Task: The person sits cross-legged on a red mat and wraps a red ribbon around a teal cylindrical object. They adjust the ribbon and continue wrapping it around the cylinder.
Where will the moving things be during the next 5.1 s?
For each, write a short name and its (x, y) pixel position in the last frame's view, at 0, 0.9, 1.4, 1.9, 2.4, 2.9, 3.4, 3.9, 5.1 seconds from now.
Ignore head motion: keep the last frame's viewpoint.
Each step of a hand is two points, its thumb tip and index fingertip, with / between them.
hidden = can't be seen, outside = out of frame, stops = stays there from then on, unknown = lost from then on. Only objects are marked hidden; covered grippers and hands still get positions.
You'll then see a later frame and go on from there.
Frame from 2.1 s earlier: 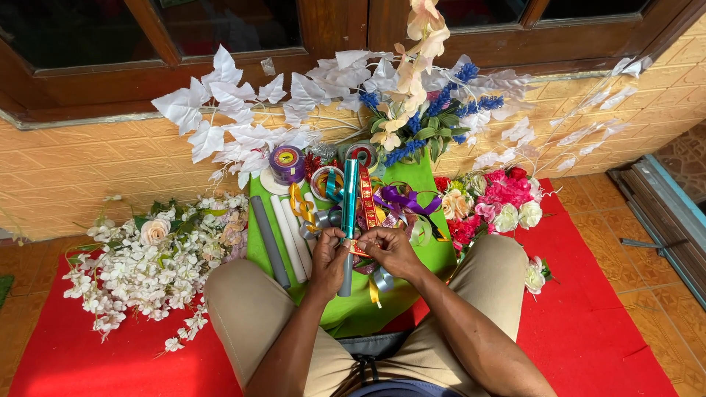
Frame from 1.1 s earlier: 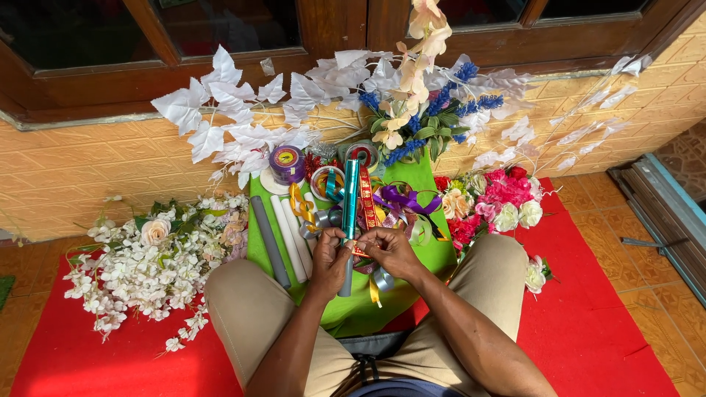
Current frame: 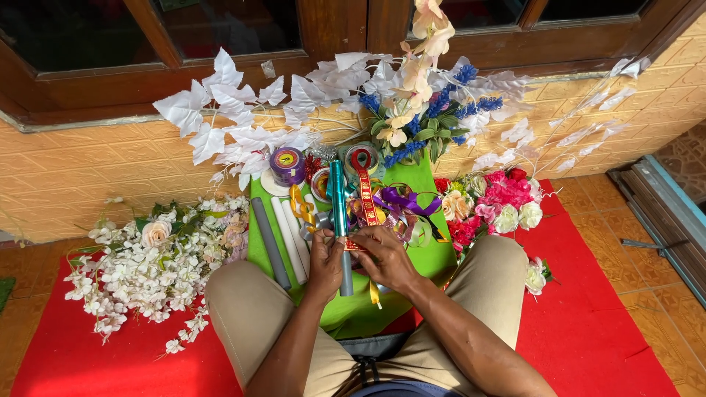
teal and gray cylinder: (341, 226) (334, 224) (331, 224) (327, 216) (331, 217) (331, 218) (329, 218) (326, 223) (307, 146)
red ribbon with gold pattern: (367, 207) (369, 208) (367, 207) (368, 203) (369, 205) (369, 206) (369, 207) (369, 206) (350, 164)
left hand: (339, 239)/(332, 236) (341, 236)/(344, 223) (338, 235)/(337, 220) (340, 236)/(339, 219) (341, 239)/(340, 222) (344, 239)/(342, 218) (344, 238)/(338, 219) (349, 241)/(340, 224) (340, 157)/(325, 148)
right hand: (356, 251)/(351, 241) (350, 261)/(351, 238) (345, 266)/(355, 224) (350, 265)/(361, 220) (352, 262)/(348, 232) (353, 261)/(350, 237) (353, 260)/(348, 234) (358, 258)/(350, 232) (378, 189)/(389, 160)

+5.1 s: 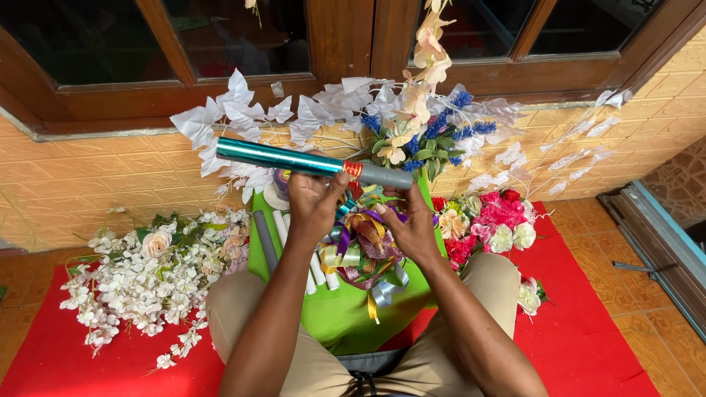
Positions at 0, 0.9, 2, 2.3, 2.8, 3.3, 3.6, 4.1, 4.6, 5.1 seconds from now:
teal and gray cylinder: (314, 164) (305, 170) (313, 221) (315, 223) (315, 218) (311, 229) stops
red ribbon with gold pattern: (354, 182) (350, 187) (367, 204) (363, 217) (351, 226) (344, 239) (345, 239) (347, 242) (349, 240) (344, 237)
left hand: (345, 175)/(332, 166) (328, 168)/(312, 161) (327, 228)/(324, 220) (333, 233)/(325, 223) (333, 222)/(330, 218) (328, 235)/(328, 233) (332, 236)/(331, 231) (334, 237)/(332, 232) (347, 251)/(334, 234) (337, 240)/(325, 231)
right hand: (380, 206)/(391, 180) (366, 191)/(360, 201) (393, 183)/(391, 175) (388, 197)/(385, 187) (379, 211)/(374, 209) (348, 253)/(343, 232) (352, 252)/(348, 238) (351, 251)/(348, 236) (354, 247)/(350, 232) (354, 251)/(368, 212)

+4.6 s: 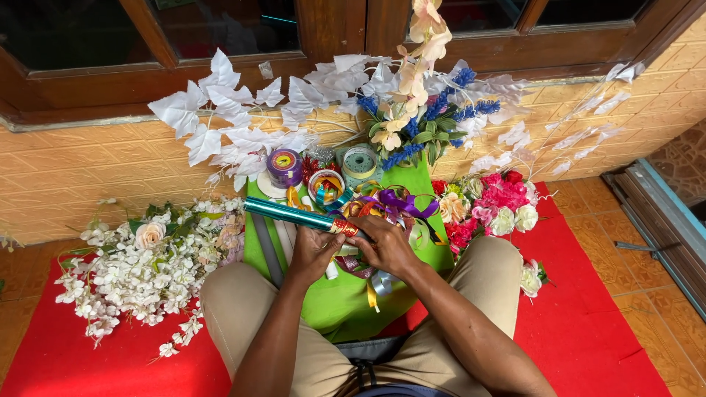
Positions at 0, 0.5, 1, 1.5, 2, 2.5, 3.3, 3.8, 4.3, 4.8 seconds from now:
red ribbon with gold pattern: (345, 228) (340, 224) (333, 219) (343, 221) (345, 223) (349, 223) (354, 224) (353, 225) (364, 229) (368, 232)
left hand: (343, 239)/(330, 221) (333, 228)/(320, 219) (320, 220)/(305, 211) (328, 223)/(308, 213) (331, 226)/(313, 216) (332, 226)/(314, 216) (335, 226)/(319, 214) (335, 227)/(319, 215) (344, 236)/(329, 221) (350, 237)/(338, 221)
right hand: (351, 236)/(346, 219) (351, 240)/(365, 198) (352, 234)/(370, 196) (362, 229)/(373, 193) (361, 228)/(369, 198) (368, 220)/(359, 211) (375, 220)/(362, 205) (373, 219)/(364, 209) (381, 220)/(373, 219) (382, 222)/(373, 222)

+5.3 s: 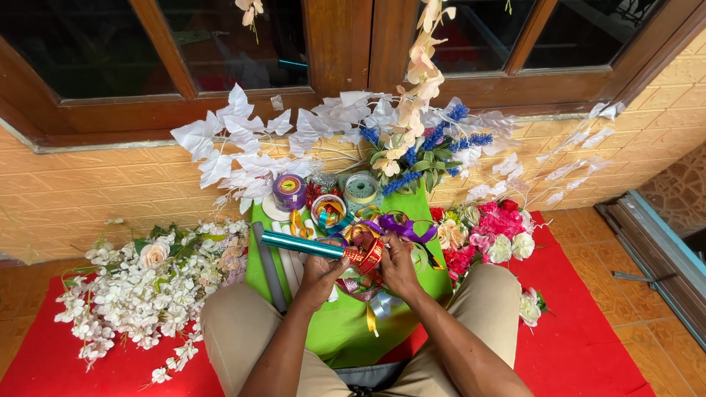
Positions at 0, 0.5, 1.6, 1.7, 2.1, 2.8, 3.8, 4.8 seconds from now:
teal and gray cylinder: (324, 250) (327, 254) (319, 254) (318, 254) (317, 254) (316, 254) (307, 250) (313, 254)
left hand: (350, 256)/(340, 243) (352, 265)/(346, 257) (356, 261)/(353, 256) (354, 261)/(350, 256) (353, 260)/(348, 255) (351, 261)/(344, 251) (339, 249)/(339, 245) (348, 260)/(345, 248)

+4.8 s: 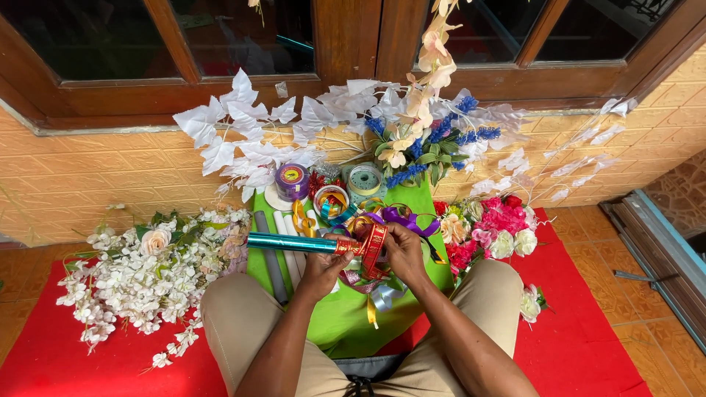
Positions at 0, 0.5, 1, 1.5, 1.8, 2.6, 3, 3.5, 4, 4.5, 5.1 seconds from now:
teal and gray cylinder: (317, 245) (321, 250) (321, 251) (323, 245) (309, 240) (299, 237) (298, 236) (305, 235) (303, 236) stops
red ribbon with gold pattern: (368, 246) (370, 250) (375, 251) (374, 251) (369, 244) (339, 236) (338, 237) (340, 241) (341, 241) (341, 237) (351, 242)
left hand: (352, 252)/(349, 240) (357, 260)/(355, 244) (358, 261)/(355, 247) (360, 256)/(356, 244) (346, 245)/(343, 238) (327, 239)/(330, 234) (320, 236)/(326, 229) (325, 238)/(331, 234) (327, 236)/(334, 231) (322, 234)/(323, 225) (329, 235)/(327, 225)
right hand: (382, 232)/(374, 235) (377, 233)/(371, 237) (379, 230)/(375, 230) (374, 230)/(373, 234) (379, 233)/(376, 234) (366, 242)/(362, 230) (358, 248)/(361, 229) (363, 242)/(355, 235) (359, 248)/(351, 246) (353, 247)/(351, 246) (365, 231)/(358, 218)

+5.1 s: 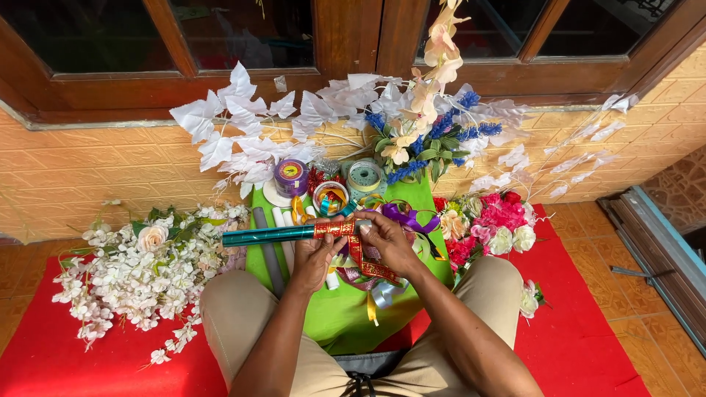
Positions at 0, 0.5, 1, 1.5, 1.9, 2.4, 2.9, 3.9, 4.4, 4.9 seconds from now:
left hand: (329, 232)/(327, 221) (334, 235)/(331, 224) (331, 234)/(333, 229) (345, 236)/(348, 228) (349, 230)/(345, 217) (334, 231)/(329, 220) (340, 235)/(334, 225) (339, 242)/(338, 232) stops
right hand: (366, 228)/(359, 215) (363, 233)/(360, 219) (366, 235)/(363, 220) (363, 237)/(362, 223) (362, 238)/(366, 210) (358, 243)/(356, 235) (367, 245)/(358, 233) (375, 247)/(364, 218) (367, 249)/(356, 229) (373, 239)/(366, 237)

